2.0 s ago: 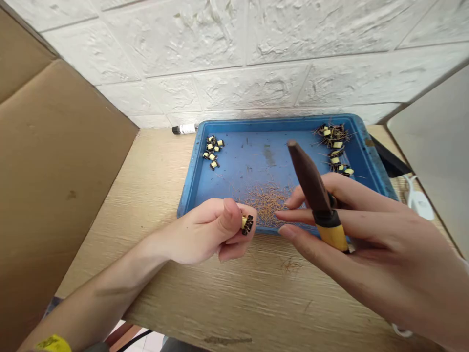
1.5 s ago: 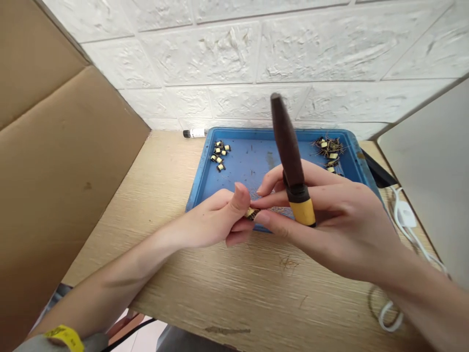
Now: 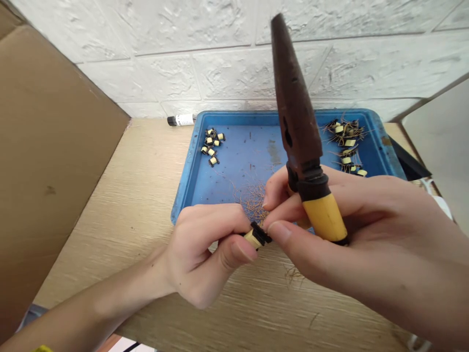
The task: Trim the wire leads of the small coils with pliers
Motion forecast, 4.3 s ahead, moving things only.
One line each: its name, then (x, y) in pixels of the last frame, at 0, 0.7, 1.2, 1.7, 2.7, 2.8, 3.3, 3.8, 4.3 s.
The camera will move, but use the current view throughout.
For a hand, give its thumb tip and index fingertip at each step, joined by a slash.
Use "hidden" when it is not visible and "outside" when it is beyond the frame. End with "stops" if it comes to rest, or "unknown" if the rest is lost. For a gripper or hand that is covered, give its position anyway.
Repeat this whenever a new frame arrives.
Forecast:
pliers with yellow and black handles: (309, 171) (310, 171) (304, 173) (302, 170) (305, 171) (307, 171) (303, 174) (301, 177) (293, 177)
right hand: (262, 222)/(321, 272) (259, 216)/(309, 277) (257, 221)/(290, 259) (255, 210)/(272, 234) (258, 219)/(290, 258) (260, 221)/(288, 262) (264, 223)/(288, 259) (259, 224)/(285, 258) (264, 217)/(282, 251)

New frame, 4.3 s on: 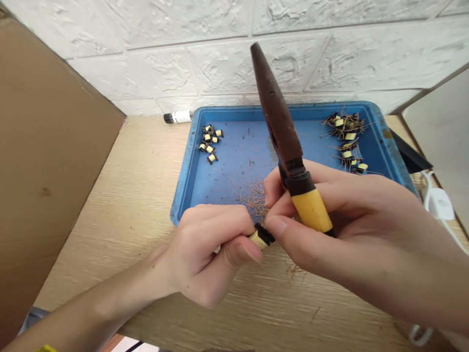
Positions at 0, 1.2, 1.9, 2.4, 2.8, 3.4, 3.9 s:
pliers with yellow and black handles: (295, 172) (292, 169) (316, 155) (317, 156) (325, 143) (336, 135) (325, 145)
small yellow and black coil: (260, 237) (262, 236) (252, 208) (254, 215) (263, 192) (256, 193) (259, 198)
left hand: (284, 254)/(236, 264) (277, 250)/(234, 263) (260, 202)/(247, 247) (264, 199)/(243, 248) (275, 214)/(254, 203) (268, 204)/(275, 187) (270, 214)/(275, 191)
right hand: (265, 213)/(285, 248) (262, 204)/(280, 243) (264, 209)/(261, 232) (256, 207)/(264, 237) (262, 188)/(292, 228) (268, 187)/(267, 209) (264, 192)/(263, 206)

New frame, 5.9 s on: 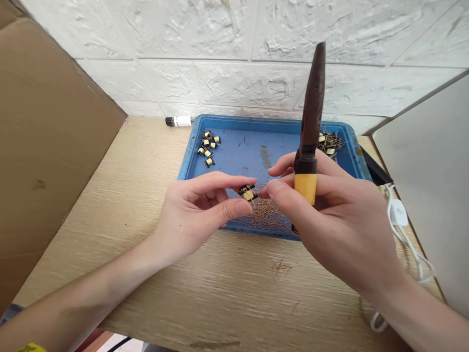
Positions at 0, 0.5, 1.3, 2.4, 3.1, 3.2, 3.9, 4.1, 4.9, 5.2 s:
pliers with yellow and black handles: (307, 155) (308, 158) (326, 158) (314, 162) (311, 153) (317, 154) (302, 166) (301, 166) (305, 162) (297, 158)
small yellow and black coil: (248, 193) (249, 196) (245, 197) (245, 206) (244, 209) (243, 209) (248, 209) (248, 207) (251, 220) (252, 222)
left hand: (259, 204)/(258, 188) (257, 209)/(260, 191) (260, 208)/(256, 193) (270, 229)/(254, 209) (271, 229)/(248, 214) (270, 229)/(244, 214) (277, 237)/(243, 220) (274, 230)/(247, 219) (276, 239)/(249, 227) (275, 242)/(251, 231)
right hand: (269, 180)/(270, 214) (258, 194)/(252, 198) (261, 191)/(255, 193) (267, 199)/(268, 216) (264, 195)/(254, 193) (261, 196)/(252, 192) (256, 203)/(255, 213) (260, 203)/(259, 215) (262, 204)/(264, 227) (262, 211)/(266, 230)

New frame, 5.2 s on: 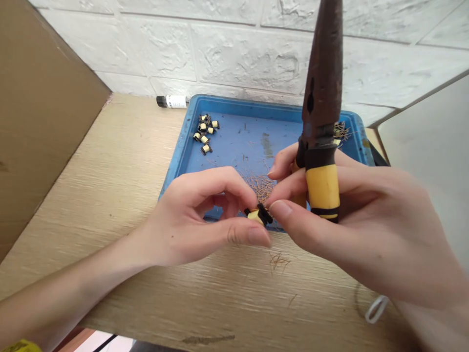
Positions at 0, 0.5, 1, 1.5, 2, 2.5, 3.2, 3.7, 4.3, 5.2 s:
pliers with yellow and black handles: (319, 140) (312, 142) (316, 139) (321, 142) (303, 158) (291, 168) (301, 151) (299, 161) (311, 156) (307, 162)
small yellow and black coil: (258, 215) (257, 219) (255, 210) (262, 203) (261, 218) (258, 222) (262, 215) (258, 218) (263, 214) (261, 217)
left hand: (287, 239)/(256, 225) (288, 244)/(254, 222) (284, 243)/(253, 217) (250, 207)/(257, 211) (250, 217)/(247, 224) (241, 217)/(243, 227) (253, 217)/(251, 217) (247, 215)/(245, 222) (244, 217)/(244, 220) (243, 215)/(242, 225)
right hand: (269, 203)/(276, 225) (266, 209)/(274, 229) (254, 209)/(262, 212) (264, 202)/(268, 206) (264, 213)/(265, 223) (264, 220)/(264, 233) (261, 209)/(263, 219) (261, 215)/(260, 223) (267, 207)/(263, 214) (264, 209)/(263, 219)

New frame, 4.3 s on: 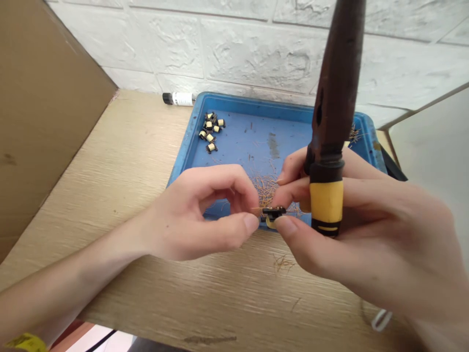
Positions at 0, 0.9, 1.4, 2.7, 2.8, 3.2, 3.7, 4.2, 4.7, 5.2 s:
pliers with yellow and black handles: (326, 156) (322, 163) (323, 164) (380, 118) (379, 119) (377, 119) (376, 121) (374, 121) (364, 124) (337, 142)
small yellow and black coil: (273, 215) (269, 219) (271, 217) (296, 190) (297, 190) (296, 190) (295, 191) (294, 190) (288, 190) (265, 198)
left hand: (252, 218)/(253, 221) (251, 216)/(250, 226) (248, 214)/(250, 228) (244, 177)/(264, 186) (246, 178)/(258, 195) (268, 191)/(264, 202) (250, 147)/(248, 216) (243, 145)/(238, 205) (264, 193)/(267, 179) (278, 218)/(264, 215)
right hand: (276, 208)/(272, 215) (273, 210)/(273, 221) (275, 209)/(271, 219) (300, 179)/(302, 193) (301, 180)/(303, 194) (302, 180)/(305, 194) (304, 183)/(306, 197) (302, 183)/(304, 195) (292, 182)/(293, 193) (268, 198)/(272, 205)

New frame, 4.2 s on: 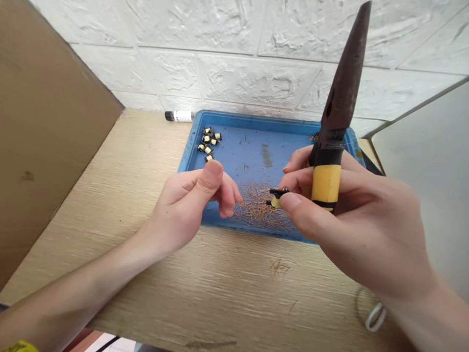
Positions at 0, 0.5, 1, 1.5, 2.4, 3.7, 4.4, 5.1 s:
pliers with yellow and black handles: (330, 144) (323, 146) (305, 159) (309, 157) (299, 162) (293, 164) stops
small yellow and black coil: (276, 198) (271, 198) (253, 205) (255, 213) (255, 219) (252, 224) stops
left hand: (232, 161)/(231, 212) (253, 200)/(255, 188) (265, 222)/(254, 220) (266, 231)/(251, 226) (266, 232)/(257, 230) (243, 222)/(256, 228) (249, 225)/(255, 231) (241, 220)/(252, 232)
right hand: (283, 192)/(284, 202) (276, 191)/(275, 200) (255, 205)/(258, 211) (266, 198)/(271, 219) (265, 205)/(278, 233) (261, 214)/(271, 235) (259, 217)/(265, 238) (258, 212)/(260, 233)

